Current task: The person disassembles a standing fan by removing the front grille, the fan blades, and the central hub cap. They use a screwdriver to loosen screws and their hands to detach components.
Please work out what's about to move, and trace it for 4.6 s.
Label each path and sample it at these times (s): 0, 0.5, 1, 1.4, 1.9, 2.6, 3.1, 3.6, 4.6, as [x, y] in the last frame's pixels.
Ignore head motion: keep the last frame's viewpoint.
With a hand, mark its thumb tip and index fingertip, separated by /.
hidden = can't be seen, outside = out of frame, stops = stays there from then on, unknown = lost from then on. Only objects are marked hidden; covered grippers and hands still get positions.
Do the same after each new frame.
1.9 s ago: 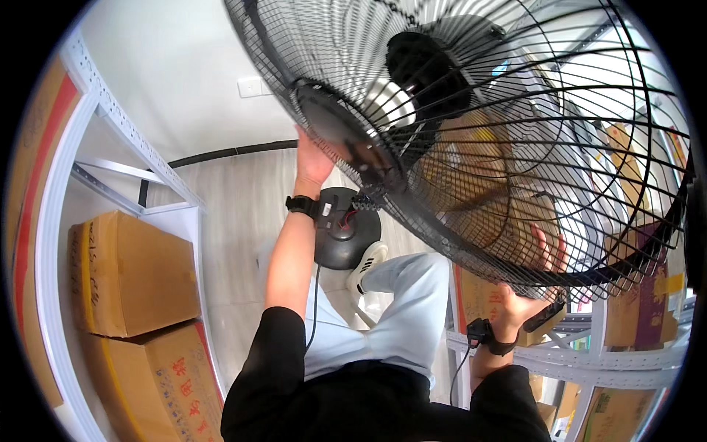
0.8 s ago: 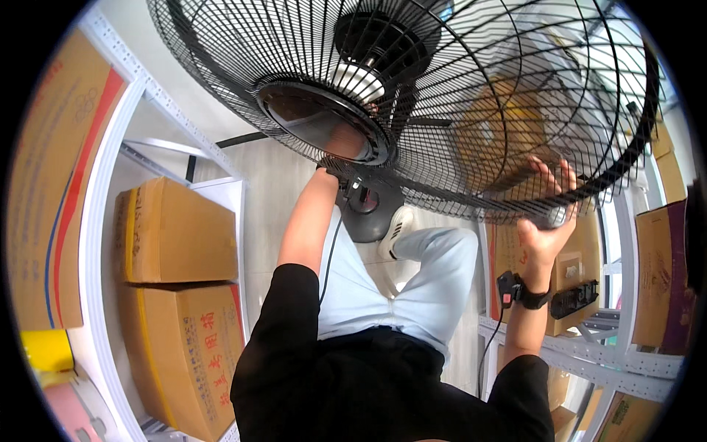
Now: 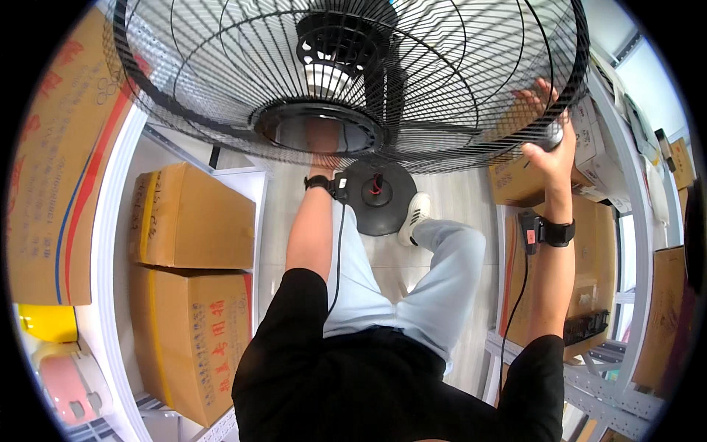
black wire fan grille: [348, 75] [359, 71] [360, 26] [367, 35] [374, 40] [376, 26] [392, 18] [394, 14] [384, 18]
gray and white screwdriver: [550, 135] [554, 140] [531, 141] [521, 145] [499, 177] hidden hidden hidden hidden
left hand: [318, 129]/[330, 113] [206, 179]/[226, 131] [197, 113]/[210, 92] [196, 101]/[192, 81] [172, 55]/[166, 30] unknown
right hand: [521, 139]/[540, 82] [534, 137]/[538, 98] [505, 138]/[521, 104] [499, 139]/[510, 113] [485, 167]/[488, 152] unknown

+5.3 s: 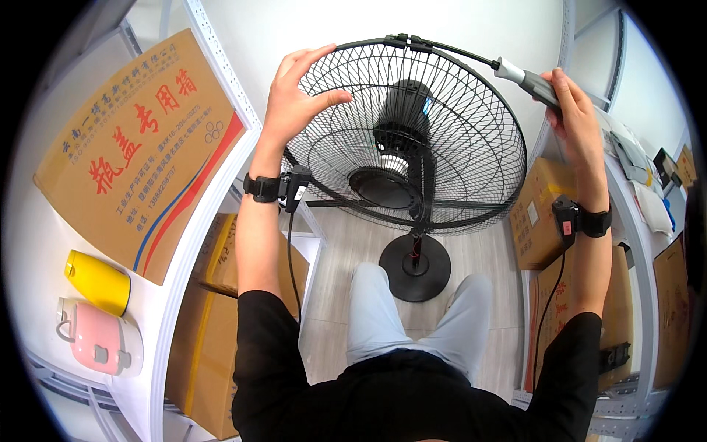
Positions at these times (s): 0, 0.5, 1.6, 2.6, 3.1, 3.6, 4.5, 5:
right hand: [549, 75]/[540, 75] [556, 74]/[549, 65] [547, 73]/[539, 68] [552, 73]/[533, 73] [537, 88]/[534, 77] [550, 75]/[544, 63] [538, 77]/[531, 74] [540, 78]/[539, 67]

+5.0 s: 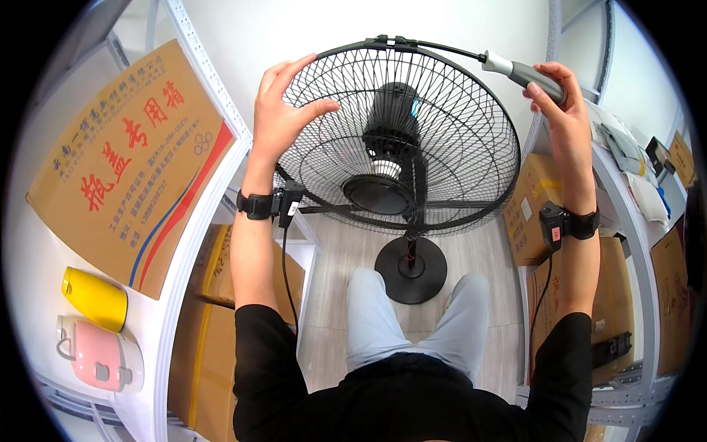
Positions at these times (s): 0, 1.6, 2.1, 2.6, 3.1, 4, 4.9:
gray and white screwdriver: [498, 63] [534, 164] [542, 146] [508, 91] [506, 83] [500, 75] [500, 77]
right hand: [537, 77]/[535, 65] [515, 164]/[513, 152] [530, 153]/[530, 143] [517, 114]/[517, 103] [517, 103]/[513, 82] [549, 87]/[528, 77] [542, 86]/[540, 74]

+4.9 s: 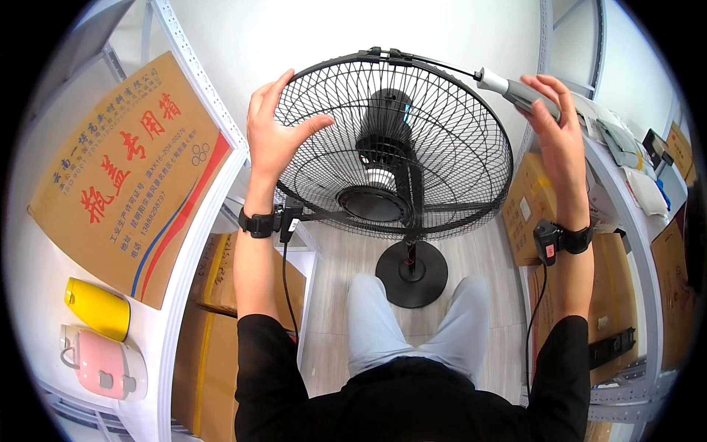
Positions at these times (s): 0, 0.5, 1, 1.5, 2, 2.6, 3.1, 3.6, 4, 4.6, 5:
gray and white screwdriver: [494, 82] [497, 81] [497, 82] [491, 76] [493, 83] [496, 75] [496, 78] [499, 73] [545, 85] [529, 172] [520, 182]
left hand: [331, 119]/[292, 73] [336, 123]/[292, 73] [336, 122]/[293, 73] [329, 116]/[289, 71] [331, 117]/[290, 71] [332, 117]/[291, 71] [333, 116]/[290, 71] [335, 116]/[292, 71] [333, 119]/[291, 73] [331, 132]/[284, 82] [329, 139]/[277, 89]
right hand: [536, 90]/[534, 77] [539, 90]/[535, 78] [545, 89]/[536, 79] [542, 81]/[527, 70] [539, 86]/[521, 89] [538, 93]/[534, 78] [539, 87]/[530, 81] [538, 91]/[539, 72] [590, 102]/[596, 84] [509, 167]/[513, 155] [496, 186]/[510, 158]

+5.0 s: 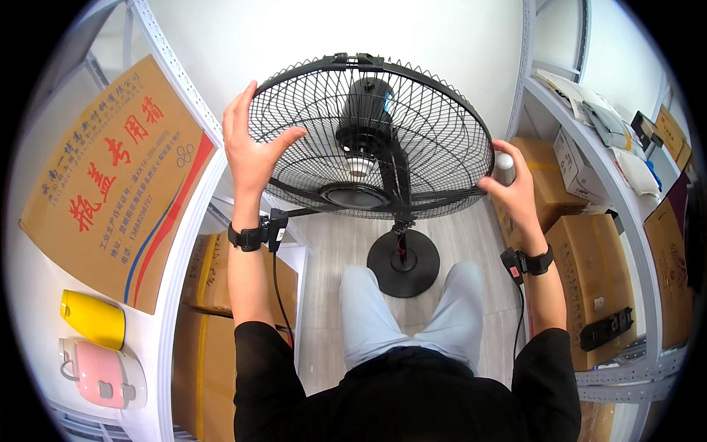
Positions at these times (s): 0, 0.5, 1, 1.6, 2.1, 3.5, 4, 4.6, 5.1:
black wire fan grille: [370, 139] [365, 142] [364, 148] [365, 155] [368, 150] [349, 173] [354, 175] [361, 193] [361, 190]
gray and white screwdriver: [504, 168] [504, 173] [505, 184] [513, 206] [511, 192] [509, 201] [455, 183] [456, 217] [454, 226]
left hand: [309, 131]/[257, 83] [240, 157]/[229, 134] [235, 172]/[246, 158] [229, 188]/[241, 167] [235, 180]/[249, 162] [331, 156]/[324, 134] [328, 160]/[322, 140] [341, 195]/[338, 164] [338, 195]/[335, 165]
right hand: [479, 172]/[493, 144] [473, 183]/[496, 150] [472, 192]/[500, 155] [474, 212]/[506, 172] [474, 199]/[503, 160] [483, 206]/[502, 169] [434, 179]/[440, 157] [453, 223]/[449, 197] [438, 230]/[444, 200]

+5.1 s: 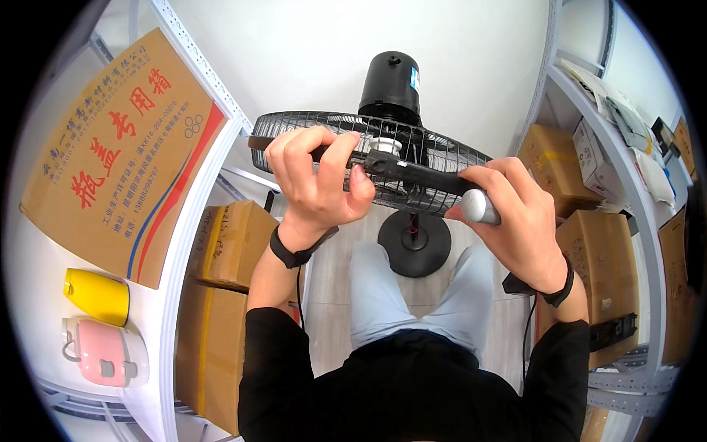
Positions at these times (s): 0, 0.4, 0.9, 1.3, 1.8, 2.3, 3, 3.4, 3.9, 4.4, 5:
black wire fan grille: [381, 161] [374, 158] [374, 147] [371, 153] [381, 152] [392, 152] [396, 155] [386, 151] [389, 152] [384, 143] [381, 142]
gray and white screwdriver: [478, 207] [486, 186] [496, 166] [496, 169] [505, 198] [513, 183] [519, 192] [516, 187] [522, 189] [574, 207] [559, 159]
left hand: [355, 166]/[353, 133] [352, 165]/[342, 144] [388, 182]/[343, 143] [389, 188]/[335, 139] [384, 165]/[341, 118] [383, 157]/[350, 119] [382, 192]/[324, 150] [354, 185]/[328, 142] [351, 193]/[329, 164] [360, 180]/[339, 139] [375, 183]/[362, 143]
right hand: [460, 209]/[470, 178] [463, 199]/[468, 168] [467, 176]/[475, 151] [468, 174]/[473, 151] [477, 190]/[486, 158] [490, 195]/[502, 170] [491, 190]/[506, 179] [485, 194]/[498, 180] [492, 183]/[505, 166] [584, 211]/[586, 180] [628, 199]/[597, 151]

